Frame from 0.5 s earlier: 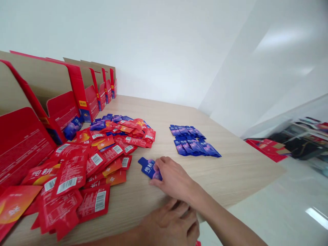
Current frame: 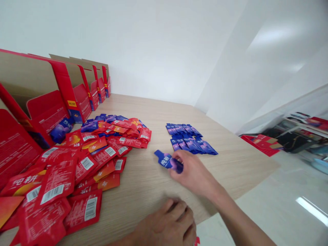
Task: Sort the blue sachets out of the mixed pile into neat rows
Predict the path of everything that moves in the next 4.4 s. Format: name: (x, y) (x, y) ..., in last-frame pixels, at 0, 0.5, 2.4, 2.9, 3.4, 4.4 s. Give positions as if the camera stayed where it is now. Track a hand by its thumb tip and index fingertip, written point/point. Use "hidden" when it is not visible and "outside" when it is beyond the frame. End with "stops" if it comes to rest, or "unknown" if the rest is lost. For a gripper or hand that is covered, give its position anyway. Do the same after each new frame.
blue sachet: (170, 162) (204, 144) (206, 149) stops
blue sachet: (61, 129) (61, 129) (57, 132) (87, 144) (124, 159) (148, 165)
right hand: (174, 166)/(174, 161) (200, 142)/(205, 140) (55, 140)/(63, 136) (60, 133)/(63, 132) (136, 171)/(135, 176) (150, 171)/(152, 165)

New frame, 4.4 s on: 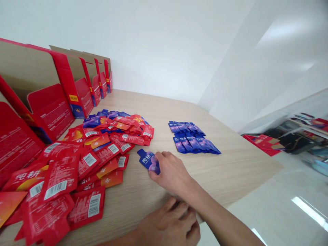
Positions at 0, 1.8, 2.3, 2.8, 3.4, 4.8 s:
blue sachet: (151, 163) (209, 147) stops
left hand: (197, 227)/(196, 221) (199, 224)/(190, 214) (193, 226)/(191, 219) (197, 228)/(196, 216) (195, 224)/(189, 217) (198, 225)/(190, 221)
right hand: (153, 169)/(155, 163) (151, 120)/(150, 123) (141, 126)/(146, 126) (138, 128)/(142, 126) (143, 117)/(144, 118) (157, 133)/(145, 128)

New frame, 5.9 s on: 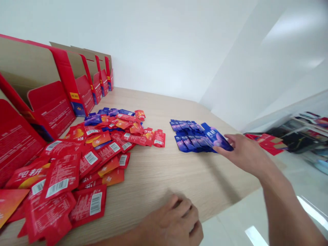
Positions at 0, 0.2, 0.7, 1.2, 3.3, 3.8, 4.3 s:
blue sachet: (217, 139) (233, 166) (229, 167) (230, 166) (231, 169) stops
blue sachet: (127, 113) (127, 113) (127, 113) (127, 113) (132, 111) (166, 171) (184, 178)
left hand: (195, 227)/(194, 220) (199, 233)/(196, 221) stops
right hand: (213, 146)/(221, 143) (232, 170)/(239, 172) (226, 169)/(233, 174) (227, 169)/(233, 173) (135, 115)/(135, 112) (164, 191)/(162, 169) (188, 188)/(190, 180)

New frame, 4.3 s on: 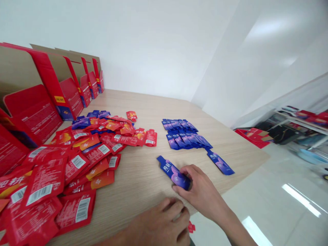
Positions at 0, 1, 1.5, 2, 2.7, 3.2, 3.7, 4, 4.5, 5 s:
blue sachet: (174, 174) (210, 166) stops
blue sachet: hidden hidden hidden hidden hidden hidden hidden (161, 121) (183, 180) (192, 165)
right hand: (178, 184)/(180, 176) (206, 169)/(219, 164) (212, 171)/(226, 164) (214, 171)/(231, 161) (165, 147)/(164, 139) (130, 124)/(134, 124) unknown

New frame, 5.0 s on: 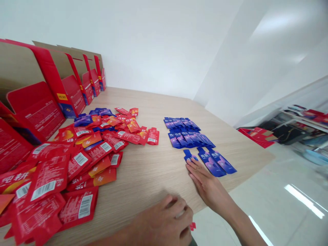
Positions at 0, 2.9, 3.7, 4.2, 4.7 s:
blue sachet: (194, 164) (201, 166) stops
blue sachet: hidden (109, 120) (187, 169) (189, 168) (182, 158)
left hand: (192, 226)/(188, 219) (186, 220)/(186, 210) (191, 227)/(187, 218) (192, 228)/(185, 224) (193, 229)/(183, 219)
right hand: (192, 175)/(183, 165) (121, 126)/(114, 118) (189, 185)/(183, 174) (183, 180)/(179, 171) (106, 141)/(107, 148)

